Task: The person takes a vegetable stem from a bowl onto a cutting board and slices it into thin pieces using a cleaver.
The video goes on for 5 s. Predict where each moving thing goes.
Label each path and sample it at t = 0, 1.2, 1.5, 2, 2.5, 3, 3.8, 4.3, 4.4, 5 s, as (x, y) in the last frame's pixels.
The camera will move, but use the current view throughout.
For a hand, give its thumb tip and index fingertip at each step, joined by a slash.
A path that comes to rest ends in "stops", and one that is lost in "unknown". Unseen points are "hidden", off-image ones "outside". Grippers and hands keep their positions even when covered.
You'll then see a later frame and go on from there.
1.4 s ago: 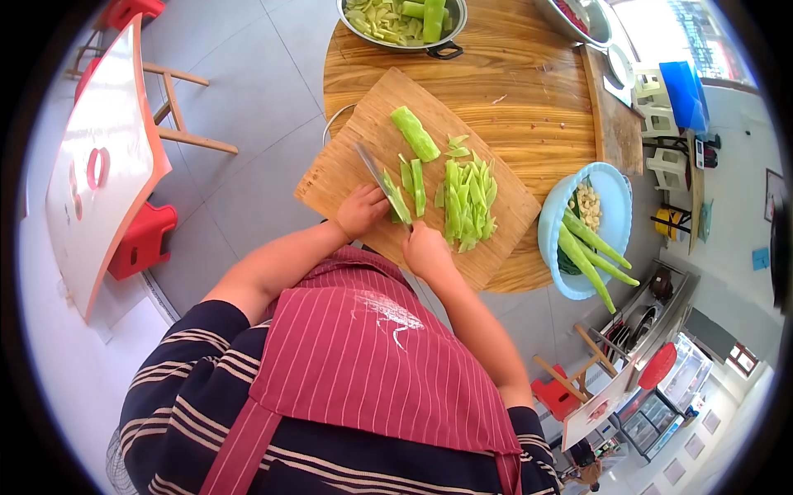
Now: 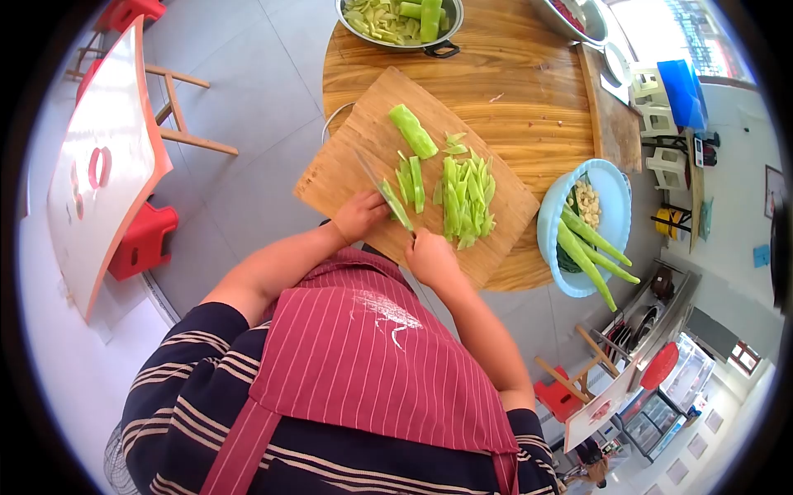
steel cleaver: (384, 189) (381, 194) (392, 179) (393, 175) (398, 180) (393, 190) (390, 177) (384, 175) (387, 181) (418, 164)
left hand: (382, 217)/(392, 207) (384, 225)/(394, 216) (384, 227)/(395, 217) (384, 226)/(392, 218) (384, 227)/(393, 218) (382, 227)/(392, 219) (383, 227)/(390, 220) (383, 228)/(390, 220) (382, 228)/(390, 220) (393, 226)/(401, 220)
right hand: (409, 236)/(416, 237) (407, 242)/(414, 241) (400, 227)/(407, 226) (400, 227)/(406, 226) (405, 228)/(412, 229) (403, 235)/(411, 236) (398, 228)/(404, 230) (398, 225)/(403, 227) (400, 232)/(406, 235) (419, 217)/(421, 219)

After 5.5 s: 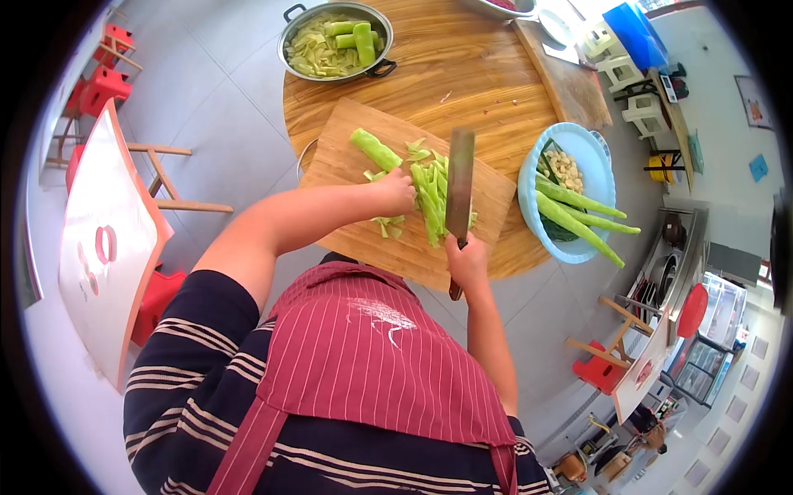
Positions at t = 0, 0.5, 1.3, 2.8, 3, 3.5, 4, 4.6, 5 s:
steel cleaver: (460, 186) (386, 201) (386, 214) (373, 191) (363, 206) (359, 206) (363, 199) (364, 188) (387, 215)
green stem slab: (404, 193) (358, 153) (369, 216) (368, 217) (369, 220) (368, 220) (369, 220) (369, 218) (373, 208)
left hand: (397, 206)/(397, 205) (345, 174)/(350, 161) (363, 222)/(371, 211) (362, 223)/(369, 214) (362, 223)/(369, 214) (361, 225)/(368, 215) (361, 224)/(368, 215) (365, 233)/(371, 219) (376, 238)/(381, 222)
right hand: (449, 236)/(450, 240) (392, 251)/(395, 253) (392, 250)/(402, 247) (377, 233)/(386, 233) (385, 251)/(394, 252) (382, 250)/(391, 250) (381, 242)/(388, 243) (380, 229)/(387, 231) (399, 249)/(407, 249)

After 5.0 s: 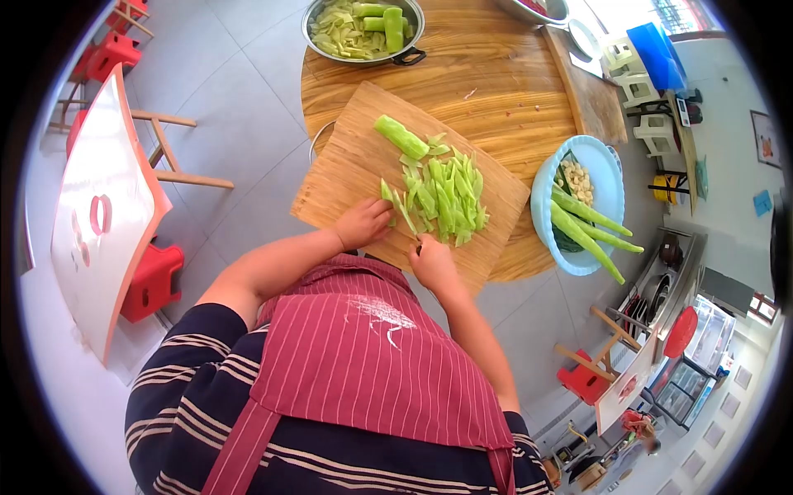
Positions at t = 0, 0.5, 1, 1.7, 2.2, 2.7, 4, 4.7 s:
steel cleaver: (401, 208) (396, 184) (391, 179) (379, 195) (380, 194) (382, 190) (382, 208) (385, 196)
right hand: (410, 245)/(418, 245) (400, 225)/(407, 226) (399, 231)/(406, 230) (399, 244)/(408, 244) (397, 240)/(405, 240) (397, 237)/(404, 237) (398, 251)/(407, 252) (392, 234)/(399, 236)

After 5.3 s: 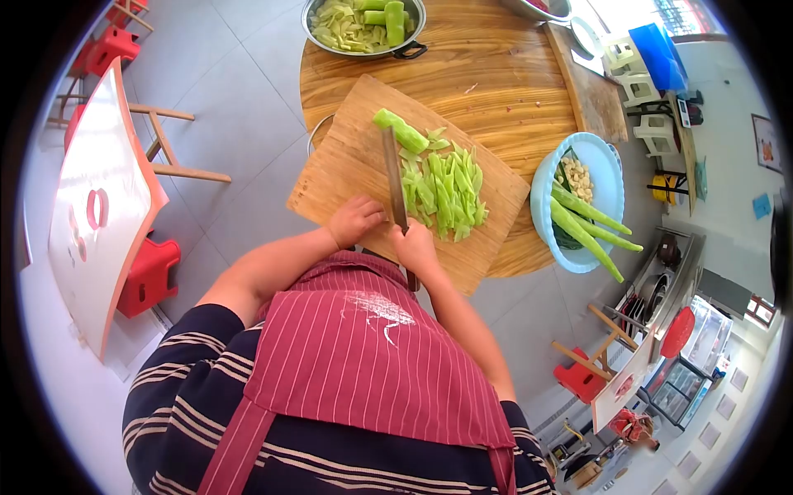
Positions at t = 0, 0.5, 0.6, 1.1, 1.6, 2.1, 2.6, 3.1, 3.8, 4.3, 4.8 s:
steel cleaver: (395, 177) (431, 190) (428, 198) (423, 201) (411, 190) (407, 199) (393, 200) (392, 198) (431, 167) (431, 205) (390, 203)
thick peeled green stem chunk: (401, 131) (401, 131) (406, 133) (382, 118) (386, 191) (387, 186) (380, 191) (376, 190) (360, 152) (370, 121) (370, 121)
long green stem slice: hidden hidden hidden hidden hidden hidden hidden hidden (389, 185) (391, 191) (395, 218)
left hand: (374, 225)/(382, 216) (389, 174)/(398, 166) (395, 141)/(406, 133) (365, 131)/(380, 113) (369, 205)/(387, 193) (366, 189)/(375, 178) (364, 199)/(376, 188) (364, 200)/(377, 188) (357, 168)/(367, 154) (381, 194)/(393, 187) (375, 217)/(386, 208)
right hand: (394, 227)/(400, 230) (419, 242)/(421, 246) (422, 252)/(423, 257) (424, 248)/(426, 252) (422, 238)/(426, 238) (417, 235)/(424, 235) (404, 248)/(412, 250) (404, 247)/(411, 252) (425, 220)/(425, 225) (425, 252)/(429, 255) (408, 253)/(418, 244)

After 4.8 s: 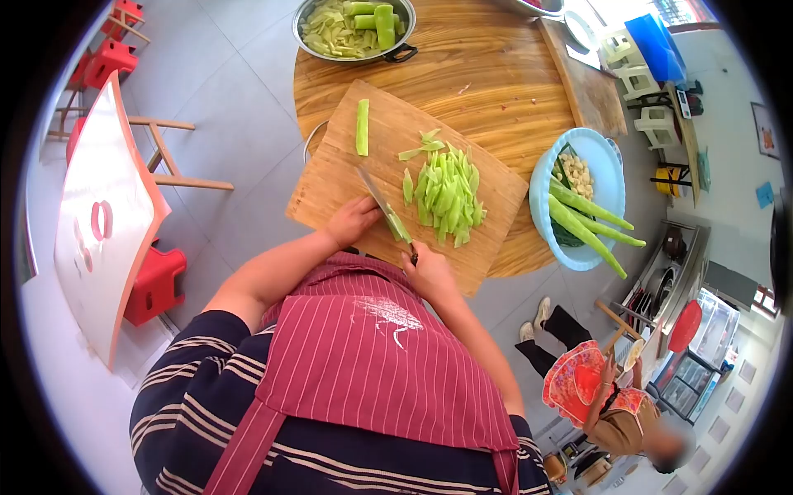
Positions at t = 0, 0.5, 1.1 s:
steel cleaver: (385, 207) (387, 200) (384, 180)
right hand: (405, 255)/(415, 246) (401, 232)/(408, 230) (400, 225)/(404, 228)

